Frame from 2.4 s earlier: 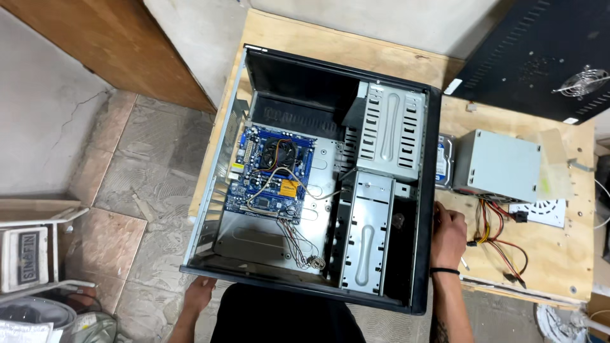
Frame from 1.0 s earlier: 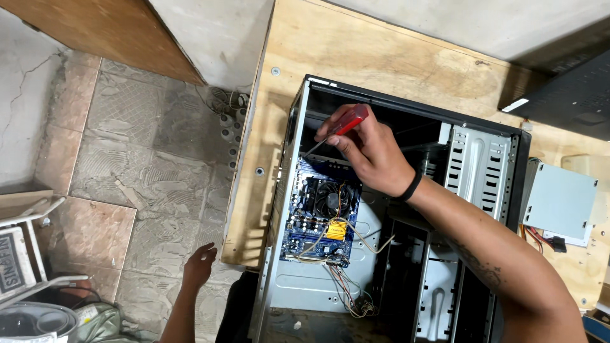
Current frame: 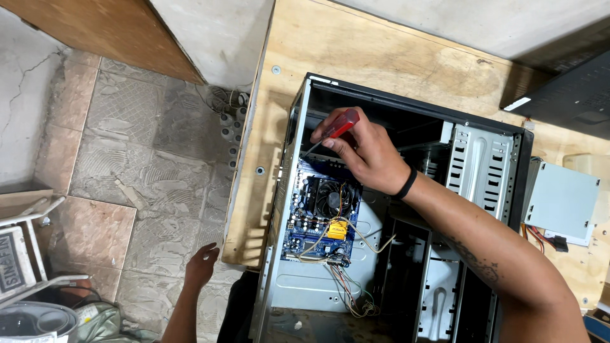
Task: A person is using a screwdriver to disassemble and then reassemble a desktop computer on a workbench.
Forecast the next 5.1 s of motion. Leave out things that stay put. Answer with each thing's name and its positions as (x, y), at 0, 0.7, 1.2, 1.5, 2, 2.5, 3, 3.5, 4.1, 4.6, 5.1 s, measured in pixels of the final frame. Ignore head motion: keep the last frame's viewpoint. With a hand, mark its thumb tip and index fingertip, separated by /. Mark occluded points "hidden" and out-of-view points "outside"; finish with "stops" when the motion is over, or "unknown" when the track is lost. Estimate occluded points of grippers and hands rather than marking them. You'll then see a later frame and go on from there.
red-handled screwdriver: (335, 130) (333, 143) hidden hidden hidden hidden hidden (536, 56) (361, 202) (356, 88) (354, 92)
left hand: (217, 249)/(217, 244) (301, 195)/(327, 192) (330, 154)/(311, 158) (319, 159)/(320, 141) (375, 154)/(340, 136) (276, 168)/(326, 164) (360, 139)/(317, 147) (335, 146)/(332, 149) (349, 141)/(357, 147) (368, 163)/(340, 145) (332, 147)/(335, 153)
right hand: (325, 140)/(328, 130) (323, 156)/(319, 147) (328, 161)/(347, 166) (334, 160)/(355, 172) (343, 158)/(352, 137) (345, 140)/(326, 111) (336, 162)/(340, 143) (336, 163)/(325, 151) (335, 155)/(327, 146) (325, 175)/(331, 145) (334, 160)/(324, 152)

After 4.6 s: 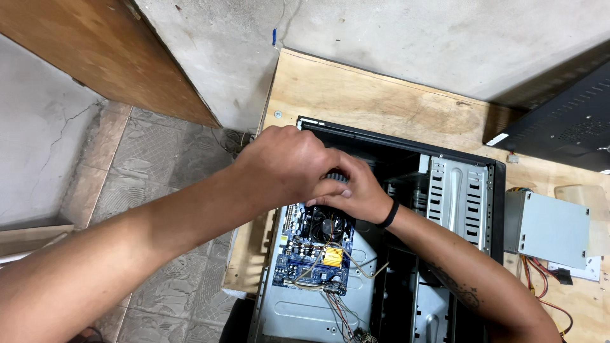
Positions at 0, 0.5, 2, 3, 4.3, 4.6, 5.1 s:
red-handled screwdriver: (332, 125) (330, 128) (512, 236) hidden hidden hidden (545, 167)
left hand: (342, 184)/(319, 171) (310, 171)/(313, 176) (440, 263)/(446, 257) (572, 327)/(560, 319) (298, 243)/(283, 228) (310, 241)/(298, 228) (326, 258)/(321, 246)
right hand: (308, 197)/(313, 171) (315, 184)/(307, 177) outside (586, 326)/(587, 324) (476, 193)/(463, 185) (473, 194)/(460, 184) (541, 177)/(536, 157)

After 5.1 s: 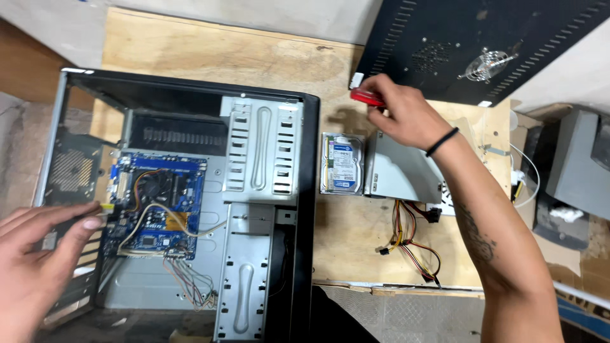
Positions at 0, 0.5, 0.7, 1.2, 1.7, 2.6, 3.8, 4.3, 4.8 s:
red-handled screwdriver: (374, 99) (323, 107) (194, 138) (75, 213) hidden hidden hidden hidden hidden
left hand: (97, 217)/(93, 205) (34, 231)/(34, 221) (13, 222)/(11, 210) outside/(4, 191) (36, 237)/(55, 219) (23, 267)/(54, 248) outside (28, 248)/(23, 233) outside/(9, 250)
right hand: (370, 111)/(365, 90) (320, 121)/(322, 77) (196, 152)/(194, 110) (74, 227)/(66, 205) (100, 229)/(97, 217) (60, 238)/(82, 232) (67, 224)/(36, 221) (42, 256)/(27, 219) (26, 248)/(25, 239)

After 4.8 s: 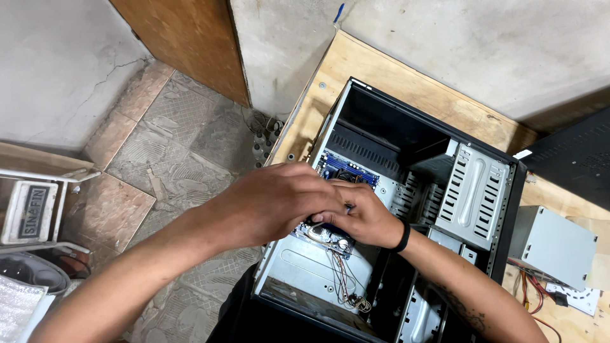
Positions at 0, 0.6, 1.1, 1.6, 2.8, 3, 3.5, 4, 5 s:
red-handled screwdriver: hidden hidden hidden hidden (325, 201) (350, 196) (486, 203) outside outside
left hand: (314, 208)/(334, 218) (338, 223)/(313, 203) (290, 209)/(305, 226) (341, 225)/(317, 200) (315, 202)/(288, 196) (298, 192)/(288, 189) (350, 234)/(359, 210) (431, 257)/(428, 245) (605, 283)/(595, 273)
right hand: (313, 216)/(311, 208) (306, 227)/(317, 201) (317, 216)/(312, 219) (310, 226)/(314, 207) (329, 210)/(314, 194) (359, 203)/(346, 176) (500, 215)/(510, 179) outside outside

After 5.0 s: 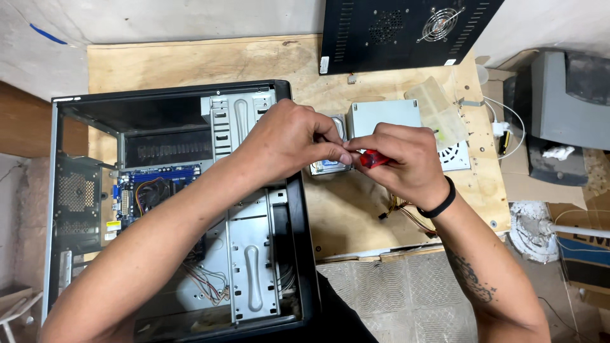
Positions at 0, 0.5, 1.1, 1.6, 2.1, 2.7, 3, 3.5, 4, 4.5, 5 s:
red-handled screwdriver: (370, 158) (343, 117) (325, 133) (322, 141) (322, 144) (325, 117) (323, 120) (322, 116) (324, 118) (320, 118) (320, 110)
left hand: (347, 159)/(341, 153) (283, 165)/(273, 143) (199, 206)/(192, 185) (207, 203)/(197, 181) (211, 206)/(202, 183) (209, 210)/(201, 188) (210, 213)/(200, 190) (210, 216)/(199, 192) (209, 217)/(201, 194) (208, 220)/(199, 197) (211, 221)/(200, 197)
right hand: (349, 151)/(347, 149) (342, 122)/(340, 124) (324, 141)/(331, 135) (324, 142)/(329, 140) (332, 146)/(330, 141) (325, 125)/(320, 124) (324, 126)/(315, 122) (322, 123)/(325, 119) (322, 125)/(322, 122) (322, 122)/(316, 123) (320, 121)/(318, 117)

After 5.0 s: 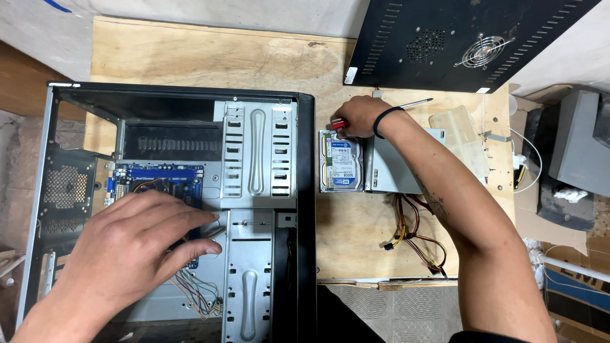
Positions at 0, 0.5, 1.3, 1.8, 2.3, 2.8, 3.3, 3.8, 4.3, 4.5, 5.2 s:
red-handled screwdriver: (342, 123) (347, 114) (170, 177) (159, 249) (169, 243) (166, 246) (165, 248) hidden hidden hidden hidden
left hand: (218, 249)/(210, 220) (202, 254)/(195, 222) (70, 239)/(75, 221) (122, 217)/(142, 212) (120, 209)/(141, 207) (124, 209)/(142, 206) (116, 206)/(130, 204) (120, 264)/(146, 279) (112, 240)/(124, 266) (142, 270)/(135, 256) (98, 271)/(104, 280)
right hand: (341, 136)/(338, 129) (345, 123)/(346, 119) (168, 183)/(181, 149) (147, 262)/(153, 244) (157, 255)/(163, 240) (154, 257)/(158, 243) (152, 260)/(158, 244) (182, 255)/(173, 252) (171, 251)/(179, 256) (168, 266)/(164, 265) (144, 267)/(157, 262)

